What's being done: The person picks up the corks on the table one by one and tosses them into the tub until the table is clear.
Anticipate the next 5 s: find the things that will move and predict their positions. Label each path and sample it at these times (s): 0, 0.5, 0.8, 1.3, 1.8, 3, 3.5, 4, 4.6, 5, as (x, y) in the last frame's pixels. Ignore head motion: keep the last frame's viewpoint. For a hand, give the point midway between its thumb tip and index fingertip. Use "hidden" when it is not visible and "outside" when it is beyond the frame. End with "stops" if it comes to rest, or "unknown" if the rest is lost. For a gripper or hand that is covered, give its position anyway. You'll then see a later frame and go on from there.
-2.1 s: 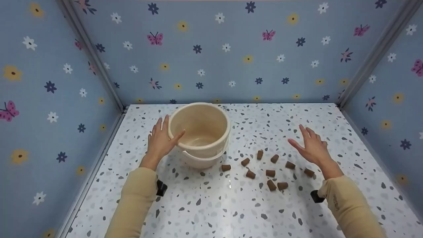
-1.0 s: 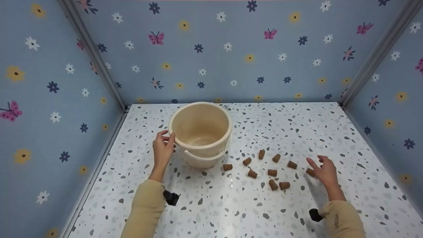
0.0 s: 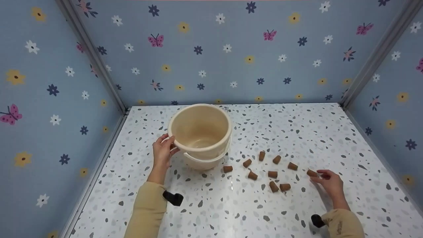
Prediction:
brown cork: (312, 174) (312, 174) (311, 172) (307, 166) (296, 157) (259, 137) (245, 133) (231, 127) (215, 125) (206, 141)
right hand: (309, 171) (309, 172) (308, 171) (305, 165) (294, 156) (257, 137) (242, 132) (228, 126) (214, 124) (211, 124)

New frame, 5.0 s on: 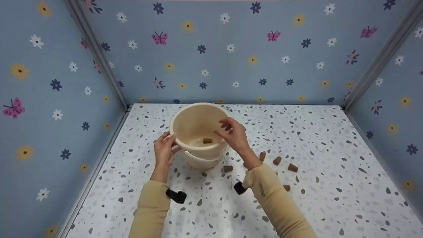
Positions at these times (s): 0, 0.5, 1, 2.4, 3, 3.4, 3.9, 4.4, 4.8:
right hand: (212, 123) (218, 126) (227, 131) (260, 164) (272, 175) (277, 181) stops

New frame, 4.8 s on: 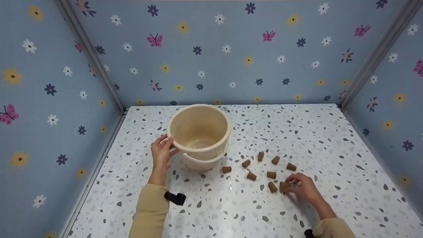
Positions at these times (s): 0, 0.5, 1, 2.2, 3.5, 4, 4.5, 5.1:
brown cork: (284, 186) (283, 177) (277, 168) (252, 139) (214, 124) (212, 143) stops
right hand: (279, 182) (278, 176) (273, 166) (247, 138) (210, 123) (212, 119) (225, 119) (245, 126)

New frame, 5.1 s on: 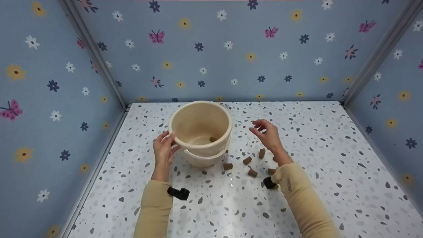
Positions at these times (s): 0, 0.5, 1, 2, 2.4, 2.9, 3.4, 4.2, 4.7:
brown cork: (292, 164) (292, 164) (292, 164) (292, 164) (293, 164) (292, 164) (291, 163) (279, 151) (269, 143)
right hand: (246, 123) (262, 131) (275, 137) (289, 155) (288, 159) (287, 160) (287, 159) (276, 148) (265, 141)

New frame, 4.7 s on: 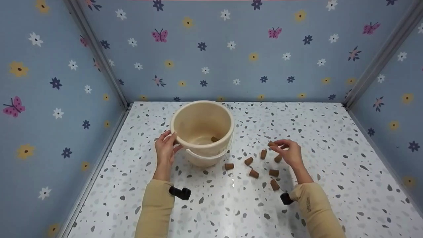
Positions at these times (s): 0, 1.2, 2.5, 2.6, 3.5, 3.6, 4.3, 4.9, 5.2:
brown cork: (272, 144) (241, 135) hidden hidden hidden hidden hidden hidden hidden
right hand: (267, 141) (236, 133) (214, 122) (214, 121) (235, 121) (237, 121) (257, 127) (269, 136) (272, 142)

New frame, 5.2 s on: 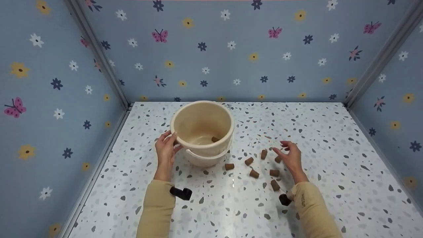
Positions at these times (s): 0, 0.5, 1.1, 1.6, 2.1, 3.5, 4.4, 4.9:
brown cork: (278, 159) (278, 159) (279, 157) (279, 158) (279, 156) (261, 135) (236, 128) (225, 126)
right hand: (272, 142) (275, 151) (274, 154) (273, 155) (273, 153) (256, 132) (231, 125) (220, 123)

